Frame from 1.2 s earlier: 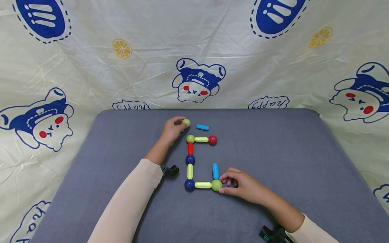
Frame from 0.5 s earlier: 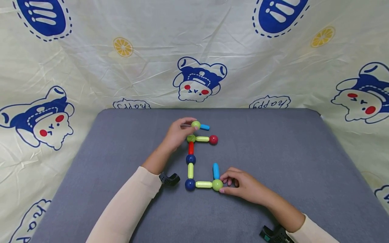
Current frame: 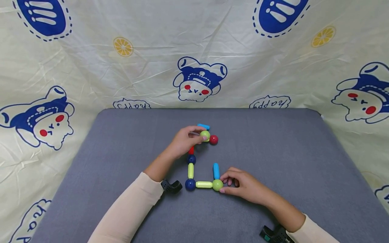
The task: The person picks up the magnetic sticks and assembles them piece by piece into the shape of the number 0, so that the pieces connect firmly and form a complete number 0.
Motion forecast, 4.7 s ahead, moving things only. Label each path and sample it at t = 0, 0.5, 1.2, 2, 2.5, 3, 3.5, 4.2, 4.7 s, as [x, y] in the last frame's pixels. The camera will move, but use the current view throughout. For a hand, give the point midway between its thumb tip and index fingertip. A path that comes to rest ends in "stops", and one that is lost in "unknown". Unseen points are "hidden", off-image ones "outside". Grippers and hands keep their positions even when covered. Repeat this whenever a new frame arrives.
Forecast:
green magnetic ball: [205, 136] [211, 145] [213, 155] [215, 159] stops
left hand: [213, 135] [219, 144] [222, 154] [223, 158] [223, 158] [223, 157] [222, 151] [211, 132] [208, 127]

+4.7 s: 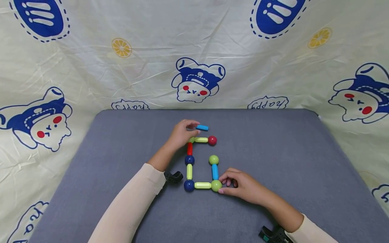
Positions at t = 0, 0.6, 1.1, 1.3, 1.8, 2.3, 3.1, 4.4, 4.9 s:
light blue magnetic stick: [202, 128] [202, 128] [202, 128] [202, 128] [202, 128] [202, 128] [203, 127] [215, 141] [214, 147]
left hand: [206, 128] [200, 134] [200, 137] stops
right hand: [224, 186] [224, 186] [226, 166] [224, 153] [217, 135] [212, 129] [210, 128] [221, 141] [220, 147]

